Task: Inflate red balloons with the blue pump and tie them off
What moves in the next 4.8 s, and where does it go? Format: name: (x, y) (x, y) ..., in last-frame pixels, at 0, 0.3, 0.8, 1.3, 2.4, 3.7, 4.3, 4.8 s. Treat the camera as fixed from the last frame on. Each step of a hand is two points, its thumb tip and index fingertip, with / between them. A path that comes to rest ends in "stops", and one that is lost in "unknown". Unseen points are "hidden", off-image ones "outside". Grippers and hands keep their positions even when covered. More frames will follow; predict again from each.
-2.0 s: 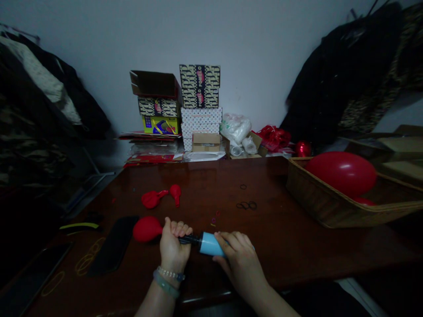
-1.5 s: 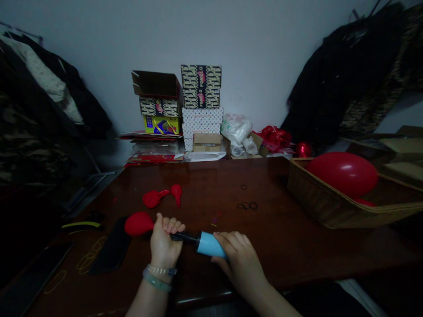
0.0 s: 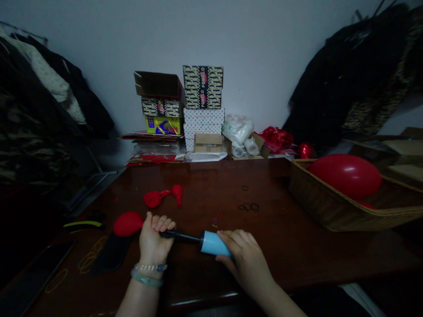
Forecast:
red balloon: (128, 224) (134, 226) (150, 225) (133, 224) (149, 225) (151, 228) (136, 225) (137, 228)
left hand: (155, 211)/(153, 227) (161, 213)/(159, 230) (176, 215)/(175, 232) (157, 211)/(156, 228) (172, 213)/(172, 230) (175, 215)/(176, 232) (160, 213)/(158, 228) (162, 215)/(161, 230)

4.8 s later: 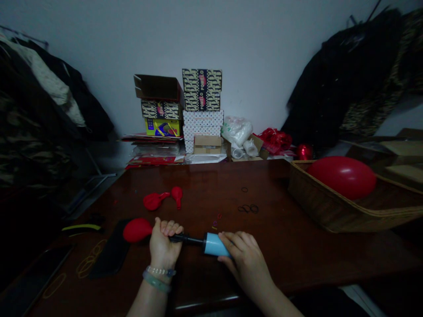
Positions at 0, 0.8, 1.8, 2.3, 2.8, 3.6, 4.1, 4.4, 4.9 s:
red balloon: (137, 231) (144, 228) (149, 232) (140, 230) (142, 231) (133, 229) (145, 230) (155, 228) (134, 229)
left hand: (163, 217)/(161, 232) (168, 216)/(167, 232) (173, 219)/(172, 234) (163, 217)/(163, 231) (167, 218)/(165, 232) (159, 217)/(159, 230) (170, 217)/(170, 231) (178, 217)/(178, 232) (162, 215)/(161, 230)

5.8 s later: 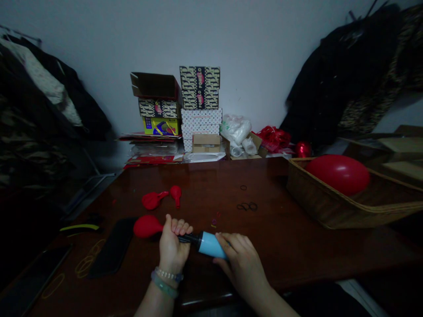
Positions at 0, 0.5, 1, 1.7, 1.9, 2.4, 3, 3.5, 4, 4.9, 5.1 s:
red balloon: (147, 226) (127, 227) (142, 227) (129, 230) (126, 231) (146, 229) (128, 231) (135, 230) (142, 229) (137, 228) (140, 226)
left hand: (173, 213)/(173, 231) (156, 213)/(154, 229) (170, 214)/(169, 231) (157, 216)/(154, 231) (156, 216)/(153, 231) (171, 215)/(171, 233) (157, 215)/(156, 230) unknown

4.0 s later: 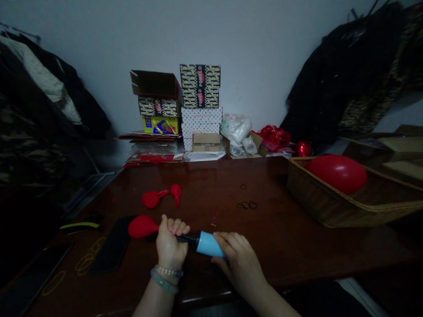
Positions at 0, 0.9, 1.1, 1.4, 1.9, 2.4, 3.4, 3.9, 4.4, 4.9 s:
red balloon: (142, 227) (137, 226) (140, 224) (133, 227) (134, 230) (147, 229) (144, 229) (145, 231) (130, 230) (145, 227)
left hand: (170, 214)/(169, 230) (165, 212)/(165, 230) (168, 212)/(169, 230) (162, 212)/(161, 229) (160, 215)/(160, 230) (170, 214)/(171, 230) (169, 215)/(170, 231) (169, 215)/(171, 232) (158, 214)/(157, 230) (172, 214)/(171, 232)

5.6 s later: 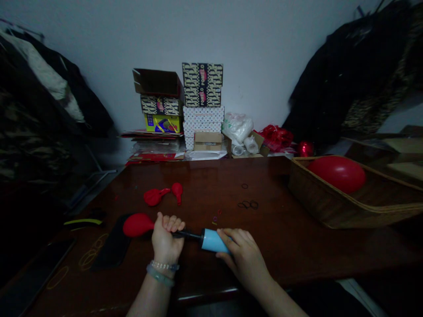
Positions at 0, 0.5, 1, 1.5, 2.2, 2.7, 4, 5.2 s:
red balloon: (137, 225) (146, 226) (133, 229) (150, 228) (130, 228) (144, 228) (147, 229) (144, 223)
left hand: (165, 211)/(163, 227) (172, 212)/(171, 228) (158, 214)/(158, 227) (174, 214)/(174, 230) (156, 212)/(156, 226) (170, 214)/(170, 229) (172, 214)/(172, 230) (174, 212)/(170, 226)

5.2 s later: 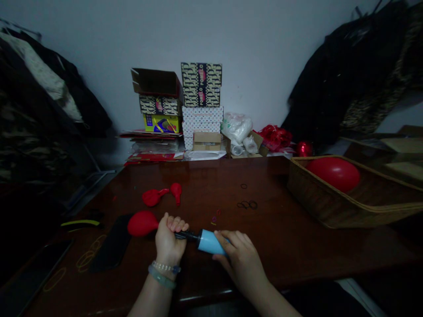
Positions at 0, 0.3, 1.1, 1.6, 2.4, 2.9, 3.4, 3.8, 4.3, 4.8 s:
red balloon: (142, 224) (145, 224) (133, 225) (146, 227) (135, 227) (147, 225) (130, 226) (148, 223) (131, 226) (143, 226)
left hand: (172, 212)/(168, 227) (174, 213)/(171, 229) (163, 212)/(159, 226) (174, 214)/(171, 229) (164, 213)/(161, 227) (175, 214)/(172, 230) (161, 211)/(157, 226) (175, 212)/(173, 228) (161, 211)/(157, 225) (172, 212)/(169, 227)

